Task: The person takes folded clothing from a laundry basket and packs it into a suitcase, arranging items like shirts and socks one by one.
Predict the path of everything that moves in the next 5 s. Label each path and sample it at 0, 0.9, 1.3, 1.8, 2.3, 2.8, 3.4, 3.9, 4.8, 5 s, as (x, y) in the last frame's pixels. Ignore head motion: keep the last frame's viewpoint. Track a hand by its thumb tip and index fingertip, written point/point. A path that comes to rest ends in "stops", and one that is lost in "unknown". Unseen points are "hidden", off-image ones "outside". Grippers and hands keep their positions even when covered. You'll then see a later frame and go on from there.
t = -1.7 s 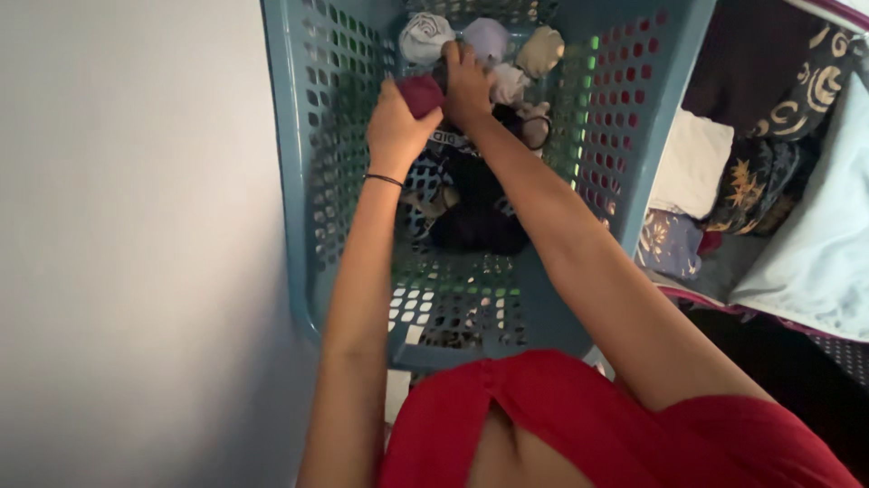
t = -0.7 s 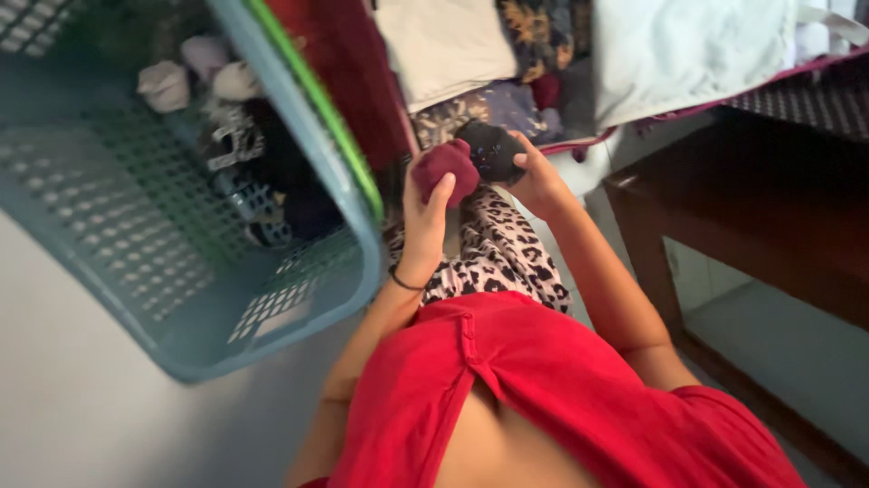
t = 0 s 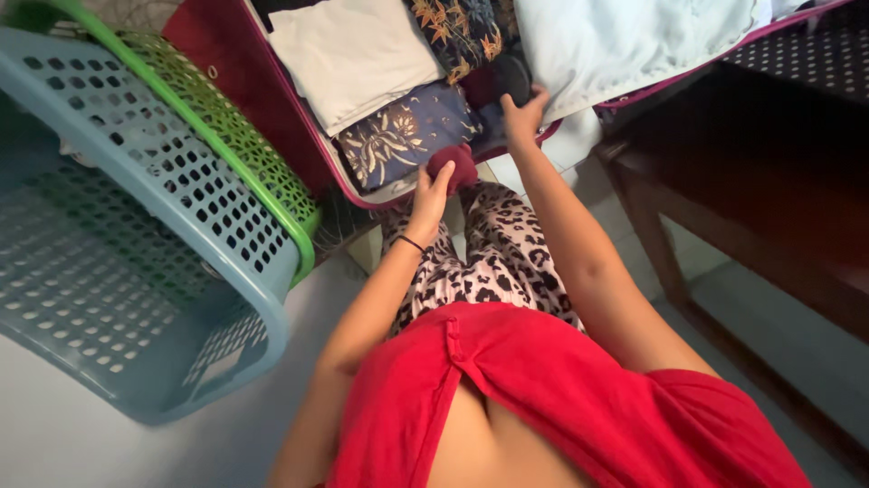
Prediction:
maroon rolled garment: (454, 165) (483, 153) (502, 119) hidden hidden hidden hidden hidden hidden hidden
pinkish-white rolled garment: (137, 106) (137, 106) (137, 106) (137, 106) (137, 106) (137, 106) (137, 106) (112, 119) (47, 209) (94, 254)
left hand: (448, 163)/(446, 157) (466, 156)/(462, 148) (450, 167)/(451, 160) (437, 179)/(438, 172) (436, 181)/(433, 170) (323, 219)/(345, 196) (81, 277)/(86, 266) (129, 214)/(135, 214) (35, 247)/(67, 216) (62, 268)/(81, 234)
right hand: (505, 97)/(533, 87) (484, 158)/(483, 139) (513, 124)/(510, 103) (509, 114)/(503, 108) (517, 98)/(515, 87) (353, 167)/(349, 158) (107, 274)/(99, 268) (111, 128)/(97, 111) (48, 221)/outside (97, 306)/(30, 295)

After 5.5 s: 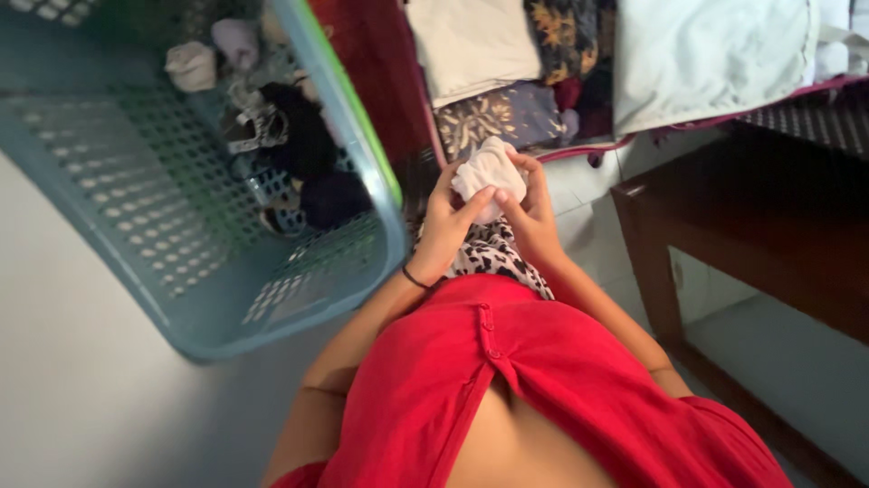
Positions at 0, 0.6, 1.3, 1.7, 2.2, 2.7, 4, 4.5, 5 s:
pinkish-white rolled garment: (489, 176) (566, 108) stops
lavender rolled garment: (235, 41) (235, 41) (235, 41) (235, 41) (235, 41) (235, 41) (266, 78) (221, 157) (413, 189)
black bra with lettered straps: (272, 119) (272, 119) (272, 119) (272, 119) (272, 119) (272, 119) (310, 182) (294, 187) (274, 199)
left hand: (486, 191)/(474, 162) (528, 170)/(515, 150) (522, 166)/(511, 152) (534, 155)/(517, 129) (374, 178)/(347, 146) (244, 192)/(239, 178) (305, 212)/(315, 218) (225, 192)/(224, 171) (399, 206)/(374, 169)
right hand: (497, 193)/(508, 155) (570, 113)/(588, 93) (539, 123)/(565, 91) (543, 124)/(566, 84) (415, 205)/(406, 146) (231, 189)/(216, 171) (239, 87)/(234, 53) (216, 178)/(194, 146) (415, 202)/(413, 167)

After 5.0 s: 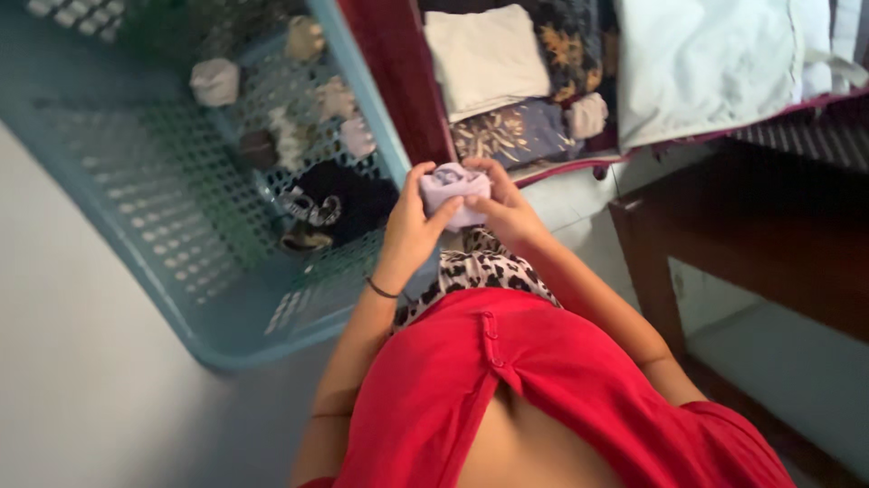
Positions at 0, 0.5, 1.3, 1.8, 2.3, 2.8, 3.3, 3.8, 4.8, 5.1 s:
lavender rolled garment: (455, 194) (601, 156) (576, 164) (585, 168) (556, 169) stops
beige-pink rolled garment: (334, 99) (334, 99) (334, 99) (334, 99) (334, 99) (334, 99) (315, 110) (320, 116) (387, 163) (492, 173)
left hand: (456, 202)/(430, 168) (560, 216)/(542, 176) (590, 214)/(571, 173) (594, 207)/(576, 168) (426, 194)/(424, 188) (305, 217)/(287, 211) (316, 170)/(318, 179) (305, 174)/(314, 179) (401, 194)/(357, 136) (512, 219)/(493, 170)
right hand: (469, 200)/(465, 167) (602, 167)/(616, 143) (574, 171)/(583, 149) (587, 152)/(588, 149) (472, 201)/(477, 192) (298, 205)/(287, 184) (292, 123)/(279, 80) (299, 127)/(297, 122) (384, 181)/(378, 132) (507, 175)/(505, 153)

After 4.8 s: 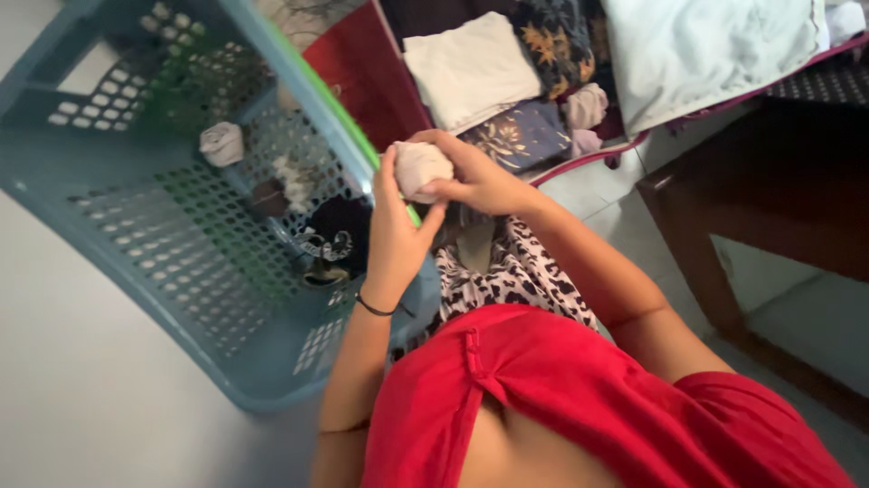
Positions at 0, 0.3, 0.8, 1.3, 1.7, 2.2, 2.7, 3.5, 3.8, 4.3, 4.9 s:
beige-pink rolled garment: (422, 169) (544, 150) (610, 130) (617, 87) (614, 111) (609, 102) hidden hidden hidden hidden (601, 101)
dark brown rolled garment: (269, 198) (269, 198) (269, 198) (269, 198) (269, 198) (269, 198) (269, 198) (269, 198) (252, 197) (267, 209) (314, 214)
left hand: (443, 200)/(390, 151) (562, 202)/(532, 155) (583, 163)/(578, 141) (569, 148)/(575, 124) (569, 150)/(579, 124) (592, 158)/(593, 127) (577, 146)/(570, 118) (214, 274)/(193, 268) (240, 274)/(217, 268) (258, 265)/(226, 256) (338, 262)/(276, 231)
right hand: (424, 190)/(409, 142) (547, 156)/(541, 133) (600, 145)/(618, 118) (615, 106)/(609, 86) (620, 128)/(607, 116) (609, 115)/(602, 103) (616, 56)/(618, 49) (263, 195)/(248, 179) (255, 208)/(223, 189) (268, 220)/(243, 207) (318, 235)/(269, 214)

